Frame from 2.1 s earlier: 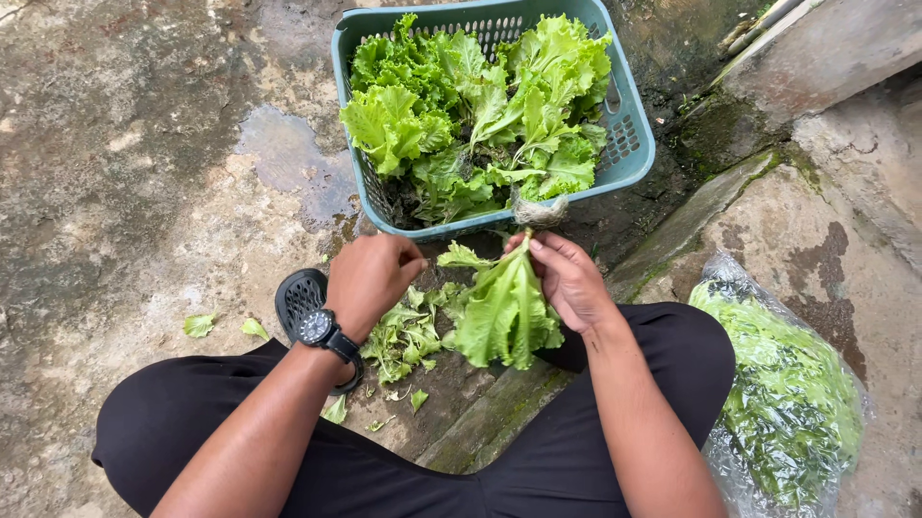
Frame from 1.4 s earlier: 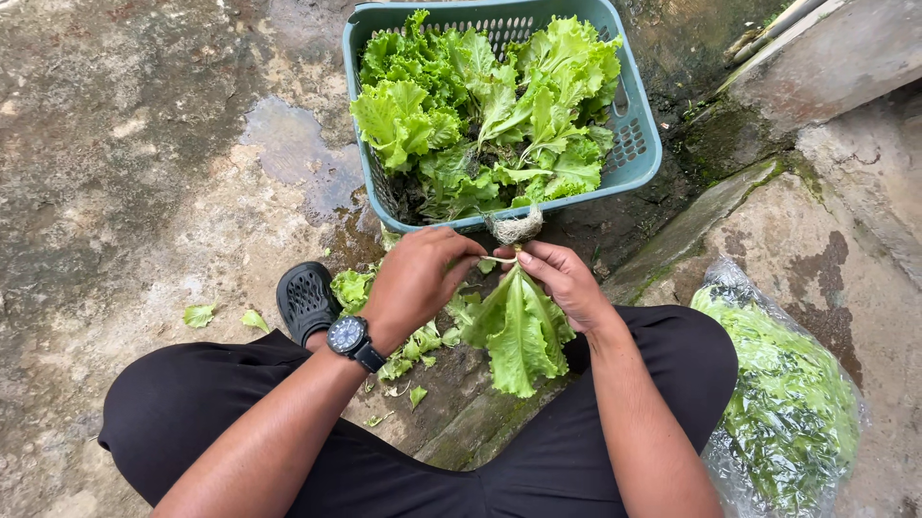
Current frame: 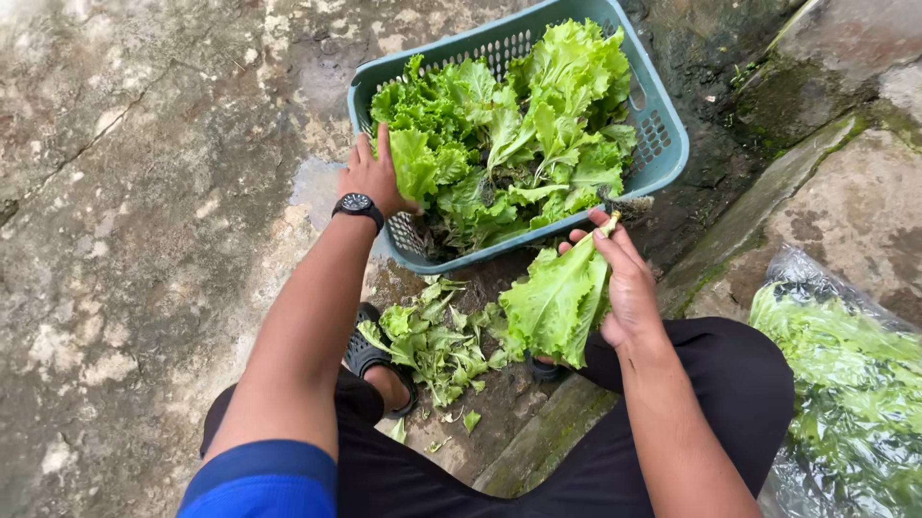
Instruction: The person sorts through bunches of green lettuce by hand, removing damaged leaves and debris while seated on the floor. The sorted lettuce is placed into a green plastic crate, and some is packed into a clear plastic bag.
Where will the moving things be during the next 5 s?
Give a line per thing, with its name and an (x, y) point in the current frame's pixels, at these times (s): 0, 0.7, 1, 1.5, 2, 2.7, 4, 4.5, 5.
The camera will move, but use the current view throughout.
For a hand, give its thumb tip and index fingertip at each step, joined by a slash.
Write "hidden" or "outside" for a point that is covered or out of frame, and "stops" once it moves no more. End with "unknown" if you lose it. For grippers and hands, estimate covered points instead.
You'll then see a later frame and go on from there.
lettuce plant with roots: (565, 288) (545, 298) (492, 334) (518, 319) (517, 354) (547, 338) (576, 379) (564, 360) (548, 368)
lettuce plant with roots: (411, 170) (406, 170) (389, 164) (495, 265) (483, 323) (476, 311) (531, 386) (517, 391) (500, 395)
left hand: (422, 214)/(380, 124) (382, 172)/(376, 158) (379, 149)/(374, 130) (495, 326)/(512, 331) (506, 276)/(487, 252) (471, 266)/(465, 249) (513, 302)/(518, 280) (463, 305)/(480, 340) (463, 318)/(481, 345)
right hand: (597, 234)/(592, 214) (574, 239)/(570, 220) (502, 263)/(489, 263) (547, 239)/(506, 237) (491, 274)/(494, 258) (541, 277)/(532, 258) (508, 320)/(520, 327) (500, 344)/(514, 343) (485, 367)/(498, 358)

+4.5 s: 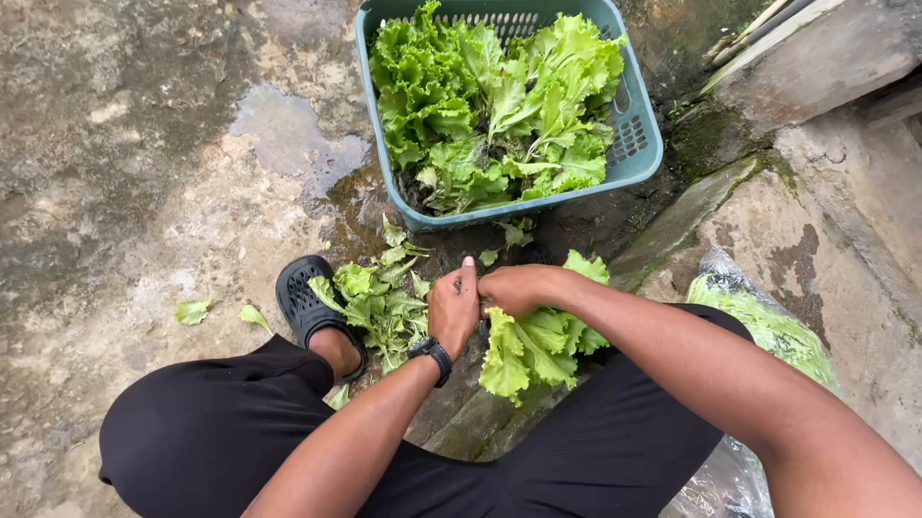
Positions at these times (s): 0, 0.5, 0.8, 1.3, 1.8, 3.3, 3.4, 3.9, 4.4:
lettuce plant with roots: (555, 324) (530, 333) (528, 319) (541, 328) (518, 364) (512, 325) (513, 320) (536, 297) (530, 299)
lettuce plant with roots: (521, 345) (496, 352) (505, 346) (512, 328) (492, 371) (486, 348) (486, 346) (525, 307) (524, 309)
left hand: (473, 260)/(480, 298) (451, 279)/(461, 308) (444, 274)/(457, 302) (483, 284)/(461, 288) (465, 281)/(457, 313) (445, 263)/(445, 297) (444, 262)/(445, 295) (454, 247)/(455, 287) (449, 267)/(451, 296)
right hand: (487, 307)/(497, 308) (469, 328)/(479, 321) (468, 318)/(476, 304) (508, 287)/(502, 285) (470, 333)/(472, 328) (457, 308)/(467, 302) (458, 308)/(470, 297) (478, 294)/(483, 292) (467, 301)/(475, 301)

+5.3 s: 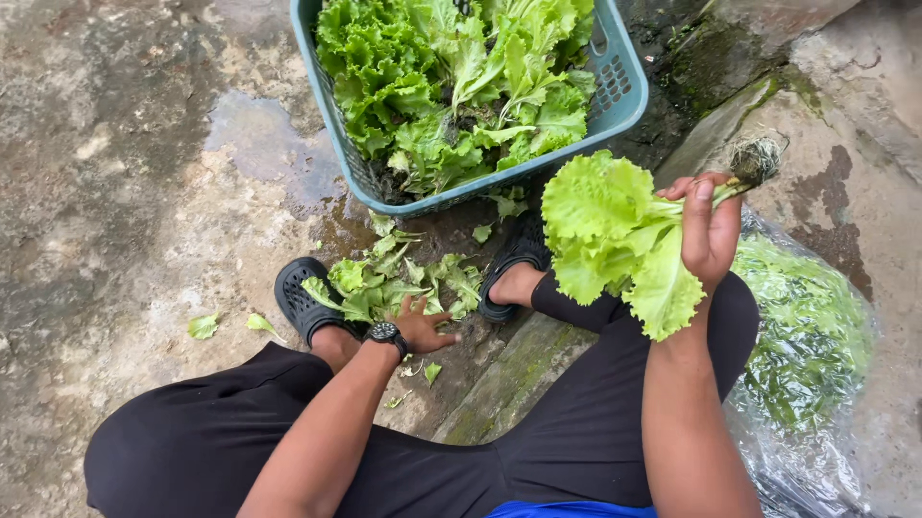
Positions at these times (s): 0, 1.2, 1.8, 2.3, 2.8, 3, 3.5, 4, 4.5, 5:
clear plastic bag of lettuce: (800, 345) (800, 345) (800, 345) (800, 345) (800, 345) (800, 345) (793, 361) (824, 365) (831, 362) (825, 347)
lettuce plant with roots: (641, 230) (564, 187) (602, 210) (578, 221) (606, 272) (858, 338) outside (799, 435) (851, 375) (798, 341)
lettuce plant with roots: (634, 245) (561, 196) (599, 219) (576, 230) (604, 275) (851, 345) outside (794, 437) (847, 376) (794, 342)
left hand: (446, 335)/(429, 310) (592, 244)/(569, 196) (607, 276)/(607, 159) (569, 251)/(558, 190) (389, 189)/(380, 188) (424, 340)/(412, 283) outside outside outside outside
right hand: (709, 184)/(698, 183) (557, 253)/(581, 133) (597, 214)/(584, 188) (547, 258)/(566, 200) (602, 316)/(615, 229) (823, 405)/(818, 338) outside (737, 473)/(744, 461) (859, 373)/(848, 385) (835, 352)/(857, 373)

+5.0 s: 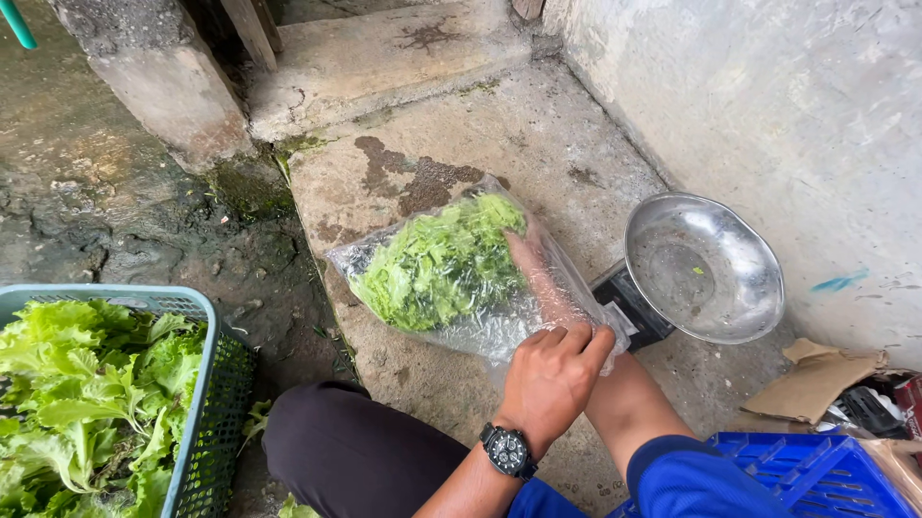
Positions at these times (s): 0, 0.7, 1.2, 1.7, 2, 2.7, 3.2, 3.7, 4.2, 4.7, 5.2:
green plastic crate: (101, 410) (101, 410) (95, 434) (97, 421) (82, 441) (105, 449) (35, 463) outside outside outside (30, 481)
clear plastic bag of lettuce: (454, 270) (453, 279) (364, 298) stops
small lettuce plant with roots: hidden hidden hidden (69, 428) (77, 438) (49, 454) stops
left hand: (583, 343)/(596, 347) (568, 377)/(549, 333) outside outside outside outside outside outside outside outside outside
right hand: (502, 223)/(529, 209) (542, 330)/(552, 313) (301, 396)/(258, 377) (120, 461)/(120, 463) (60, 434)/(56, 432) (24, 342)/(57, 279) outside (176, 501)/outside outside/(182, 511) outside (187, 380)/(175, 325)

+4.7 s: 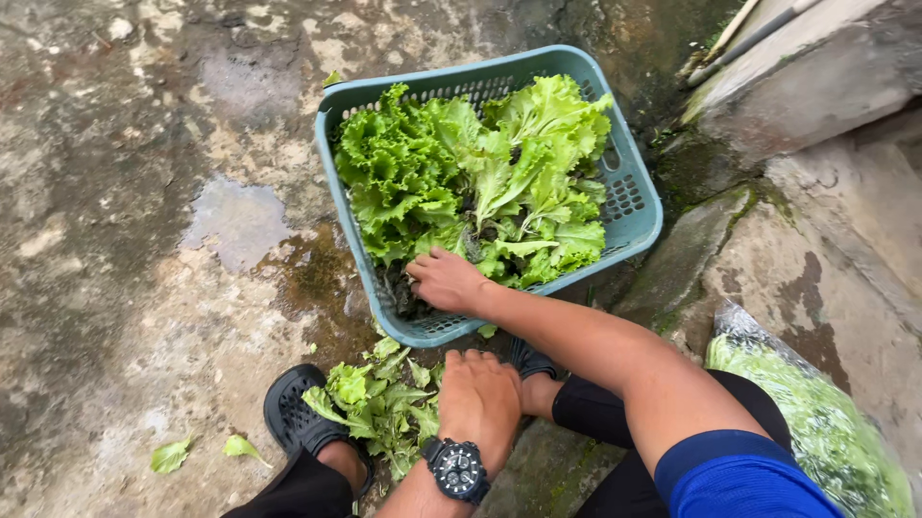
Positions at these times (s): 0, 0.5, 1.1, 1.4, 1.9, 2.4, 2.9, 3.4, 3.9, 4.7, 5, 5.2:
small lettuce plant with roots: (494, 187) (494, 187) (491, 179) (525, 158) (554, 162) (595, 236) (561, 409) (555, 398) (607, 329) (557, 366) (562, 368) (608, 343)
left hand: (502, 382)/(499, 370) (509, 377)/(489, 340) (515, 363)/(492, 331) (481, 327)/(457, 297) (482, 320)/(459, 286) (532, 259)/(513, 229) (568, 381)/(569, 365) (514, 312)/(517, 308) (438, 394)/(432, 388) (555, 352)/(550, 343) (520, 327)/(522, 320) (457, 379)/(453, 373)
right hand: (416, 288)/(427, 284) (569, 245)/(591, 201) (484, 198)/(473, 196) (531, 135)/(527, 128) (588, 119)/(580, 113) (647, 168)/(642, 160) (571, 341)/(568, 333) (560, 345)/(559, 342) (646, 291)/(632, 284) (541, 335)/(537, 319) (569, 323)/(564, 310) (641, 301)/(629, 286)

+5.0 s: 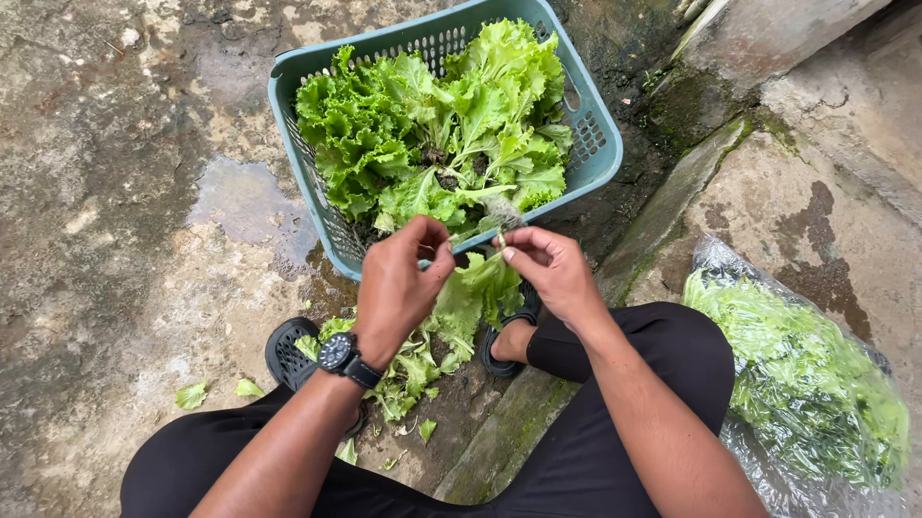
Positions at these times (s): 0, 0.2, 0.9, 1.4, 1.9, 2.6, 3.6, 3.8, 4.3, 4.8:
small lettuce plant with roots: (483, 285) (530, 262) (491, 303) (486, 330) (523, 310) (294, 233) (287, 209) (290, 210) (276, 204) (266, 204)
left hand: (442, 249)/(447, 245) (404, 309)/(403, 306) (482, 280)/(485, 274) (455, 259)/(462, 259) (465, 314)/(437, 288) (286, 184)/(296, 176) (266, 159)/(286, 161) (266, 158)/(285, 159) (247, 149)/(265, 149) (230, 144)/(249, 145)
right hand: (505, 251)/(500, 239) (570, 222)/(560, 210) (503, 259)/(502, 246) (497, 261)/(496, 249) (526, 254)/(513, 241) (467, 167)/(462, 168) (463, 180)/(462, 179) (468, 173)/(462, 180) (448, 173)/(455, 178) (452, 154)/(455, 159)

